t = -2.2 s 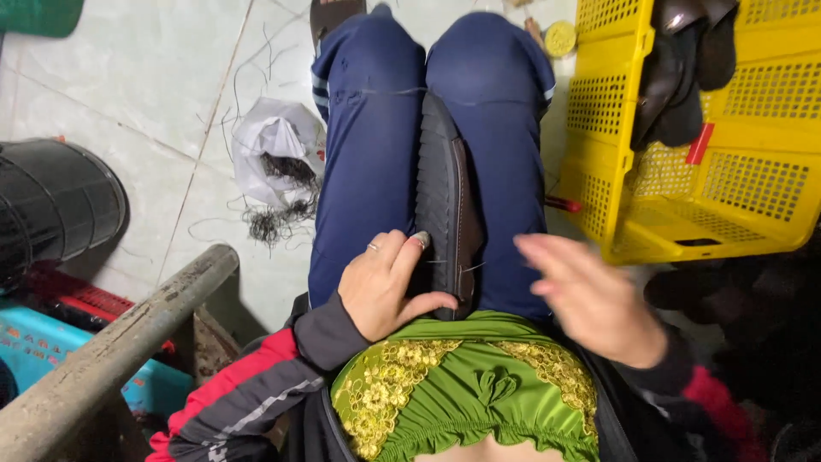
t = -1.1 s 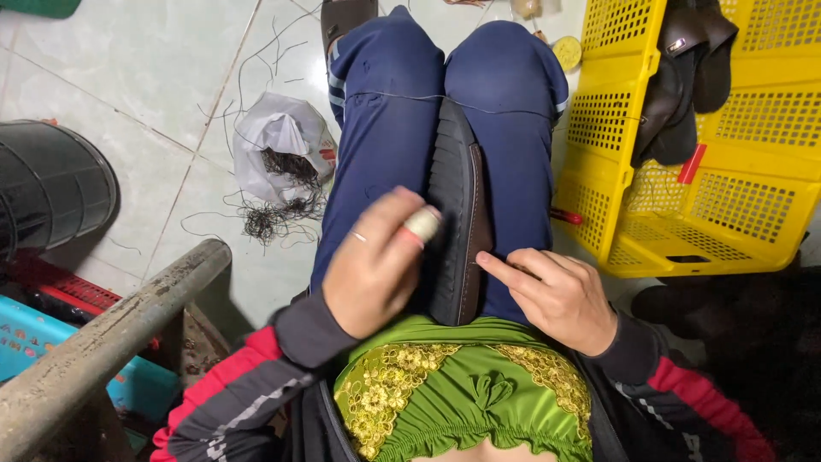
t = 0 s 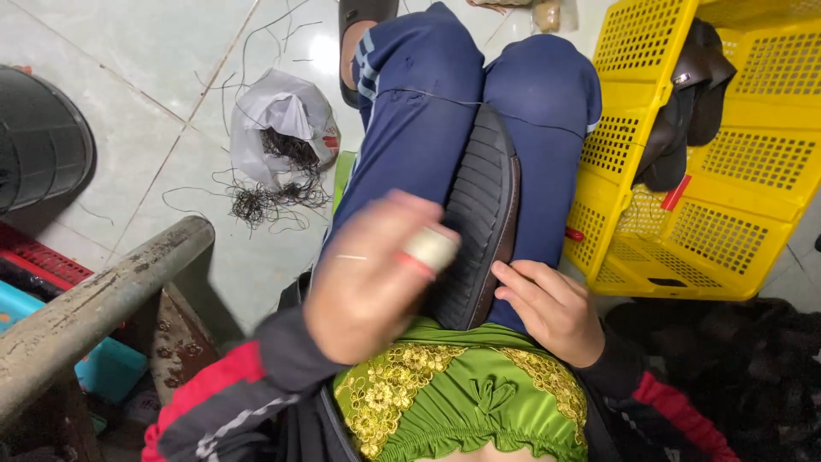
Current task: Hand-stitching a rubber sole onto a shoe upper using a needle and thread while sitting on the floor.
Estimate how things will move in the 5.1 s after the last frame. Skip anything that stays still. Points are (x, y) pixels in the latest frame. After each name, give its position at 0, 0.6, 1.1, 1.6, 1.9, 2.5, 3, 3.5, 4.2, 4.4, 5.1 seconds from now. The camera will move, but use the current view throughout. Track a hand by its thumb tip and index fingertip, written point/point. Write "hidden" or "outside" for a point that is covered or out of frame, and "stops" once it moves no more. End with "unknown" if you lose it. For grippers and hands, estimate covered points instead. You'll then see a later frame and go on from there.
wooden-handled stitching needle: hidden (503, 277) (564, 277) (556, 279) (551, 279) (526, 295) (534, 267) (534, 274) hidden hidden hidden
dark stitching thread: (365, 253) (346, 271) (382, 255) (517, 271) (494, 280) (494, 241) (390, 200) (390, 200) (390, 200) (390, 200) hidden
left hand: (426, 255)/(434, 222) (460, 272)/(450, 261) (494, 281)/(499, 263) (492, 297)/(480, 296) (462, 280)/(435, 250) (449, 118)/(481, 165) (475, 269)/(478, 198) (475, 289)/(479, 201) (474, 290)/(481, 200) (475, 294)/(482, 205) (451, 221)/(470, 135)
right hand: (500, 291)/(497, 266) (491, 282)/(496, 260) (566, 293)/(530, 268) (601, 297)/(592, 283) (560, 289)/(553, 272) (495, 291)/(488, 277) (518, 275)/(491, 249) (521, 281)/(487, 254) (489, 273)/(482, 244) (495, 281)/(489, 251) (445, 201)/(436, 179)

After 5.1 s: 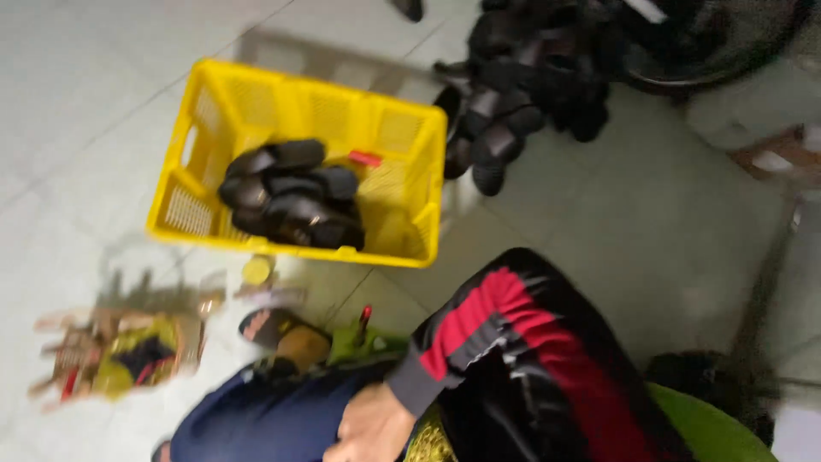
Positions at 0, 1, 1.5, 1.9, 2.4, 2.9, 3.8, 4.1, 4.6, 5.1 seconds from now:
brown sandal with black rubber sole: hidden (346, 409) (356, 421) (329, 443) (345, 439) (345, 431) (349, 426) (344, 429) (359, 417) (356, 420)
wooden-handled stitching needle: hidden hidden hidden (433, 356) (441, 414) (438, 405) (397, 395) (402, 393) (414, 373) (426, 353)
left hand: (369, 413)/(304, 383) outside (397, 455)/(366, 448) (392, 461)/(357, 447) outside outside outside (382, 459)/(315, 457) (402, 452)/(342, 434) (384, 445)/(368, 446)
right hand: (347, 417)/(324, 421) (406, 421)/(380, 415) (413, 437)/(384, 438) (450, 366)/(409, 389) (451, 395)/(437, 400) (435, 425)/(416, 425) (403, 400)/(375, 424) (403, 396)/(376, 420) (414, 416)/(393, 410) (405, 422)/(378, 422)

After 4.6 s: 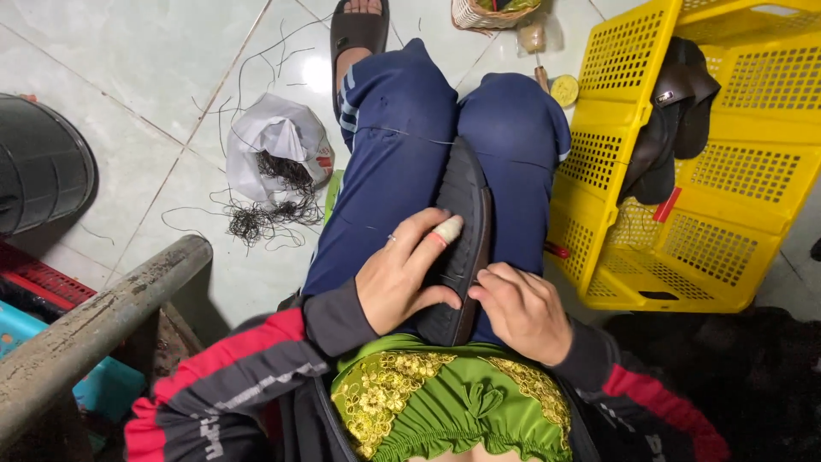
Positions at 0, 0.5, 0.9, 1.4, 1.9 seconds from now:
wooden-handled stitching needle: (540, 287) (557, 289) (571, 290) (550, 302) (529, 315)
dark stitching thread: hidden hidden (362, 269) (503, 285) (481, 293)
left hand: (464, 306)/(456, 238) (450, 279)/(438, 261) (469, 296)/(483, 265) (464, 319)/(452, 315) (458, 261)/(468, 283)
right hand: (473, 290)/(476, 270) (478, 290)/(476, 267) (561, 309)/(530, 277) (650, 318)/(631, 290) (506, 316)/(499, 301)

